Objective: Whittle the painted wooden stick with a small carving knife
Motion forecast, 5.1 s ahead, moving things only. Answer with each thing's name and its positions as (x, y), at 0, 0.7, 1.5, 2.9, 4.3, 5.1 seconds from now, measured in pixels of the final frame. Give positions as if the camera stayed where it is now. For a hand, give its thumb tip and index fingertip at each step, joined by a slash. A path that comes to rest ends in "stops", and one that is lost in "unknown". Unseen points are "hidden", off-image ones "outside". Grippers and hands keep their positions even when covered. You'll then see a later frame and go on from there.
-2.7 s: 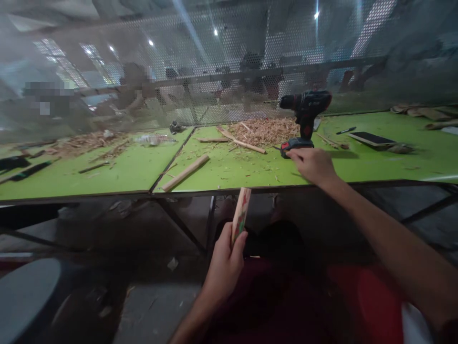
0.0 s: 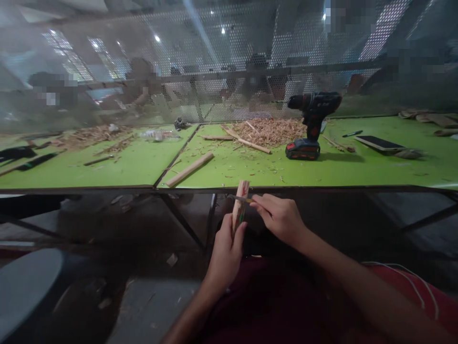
painted wooden stick: (240, 207) (241, 209) (239, 206) (236, 212) (246, 219) (244, 223)
small carving knife: (246, 200) (254, 194) (249, 196) (248, 197) (281, 178) (269, 195)
left hand: (244, 223)/(244, 227) (247, 226)/(244, 232) (241, 225)/(240, 228) (242, 227)/(239, 232) (249, 235)/(248, 241) (248, 244)/(246, 249)
right hand: (253, 205)/(249, 200) (262, 197)/(255, 194) (255, 200)/(253, 195) (257, 196)/(255, 193) (287, 182)/(281, 180) unknown

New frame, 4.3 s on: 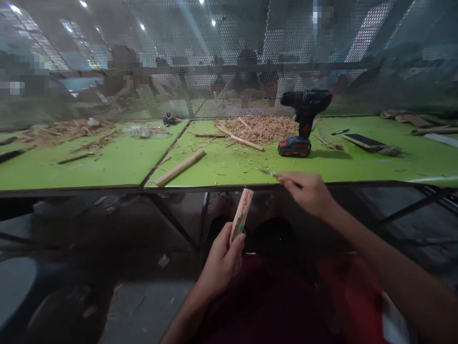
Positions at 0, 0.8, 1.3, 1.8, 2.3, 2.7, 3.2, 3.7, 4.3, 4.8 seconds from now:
painted wooden stick: (240, 217) (238, 221) (243, 218) (241, 222) (239, 223) (242, 223) (241, 225) (236, 223) (240, 226) (237, 227)
small carving knife: (275, 175) (263, 193) (255, 205) (269, 191) (256, 202) (255, 206) (254, 207) (251, 203) (258, 207) (254, 206)
left hand: (243, 234)/(242, 239) (243, 243)/(241, 248) (245, 236)/(243, 241) (244, 240)/(244, 247) (241, 240)/(241, 248) (243, 241)/(243, 247) (242, 243)/(243, 246) (240, 243)/(237, 249) (243, 241)/(242, 248) (240, 244)/(238, 249)

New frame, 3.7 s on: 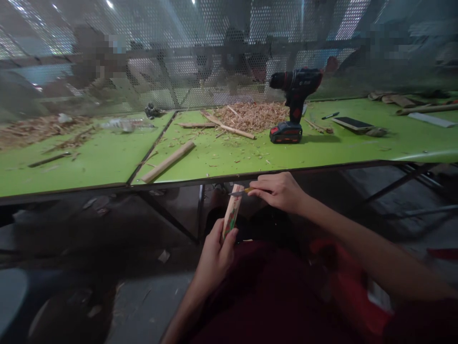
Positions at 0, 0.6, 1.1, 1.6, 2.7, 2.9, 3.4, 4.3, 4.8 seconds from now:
painted wooden stick: (232, 212) (236, 214) (232, 216) (236, 223) (239, 215) (240, 213) (243, 217) (239, 211) (239, 215)
small carving knife: (245, 191) (252, 194) (248, 194) (281, 156) (246, 219) (247, 215) (281, 163) (250, 205) (285, 162)
left hand: (237, 230)/(234, 237) (239, 229)/(239, 236) (237, 231)/(235, 237) (241, 242)/(240, 246) (241, 232)/(245, 235) (244, 229)/(245, 232) (247, 238)/(250, 242) (244, 228)/(243, 233) (245, 237)/(246, 244)
right hand: (250, 191)/(248, 190) (257, 196)/(253, 194) (252, 195)/(251, 192) (281, 160)/(277, 160) (253, 219)/(244, 215) (253, 216)/(248, 212) (282, 169)/(275, 167) (255, 207)/(250, 199) (286, 166)/(278, 165)

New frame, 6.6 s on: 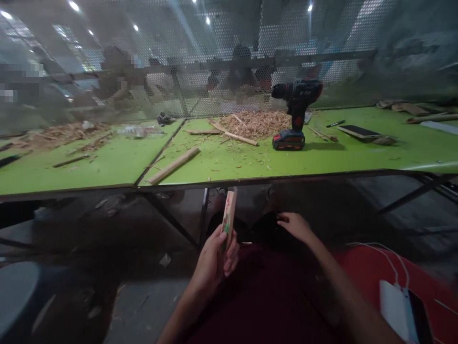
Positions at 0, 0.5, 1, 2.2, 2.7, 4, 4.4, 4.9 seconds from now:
painted wooden stick: (228, 220) (225, 225) (209, 220) hidden (233, 156) (231, 159) stops
small carving knife: hidden hidden hidden (254, 146) (246, 150) (243, 153) stops
left hand: (229, 230)/(235, 237) (226, 233)/(231, 239) (212, 230)/(215, 235) (224, 146)/(223, 148) (242, 153)/(240, 158) (234, 159)/(235, 160) stops
right hand: (277, 221)/(276, 220) (271, 226)/(269, 227) (249, 246)/(247, 247) (245, 145)/(245, 151) (240, 152)/(242, 153) (241, 160)/(239, 155) (242, 159)/(241, 159) (242, 160)/(240, 160)

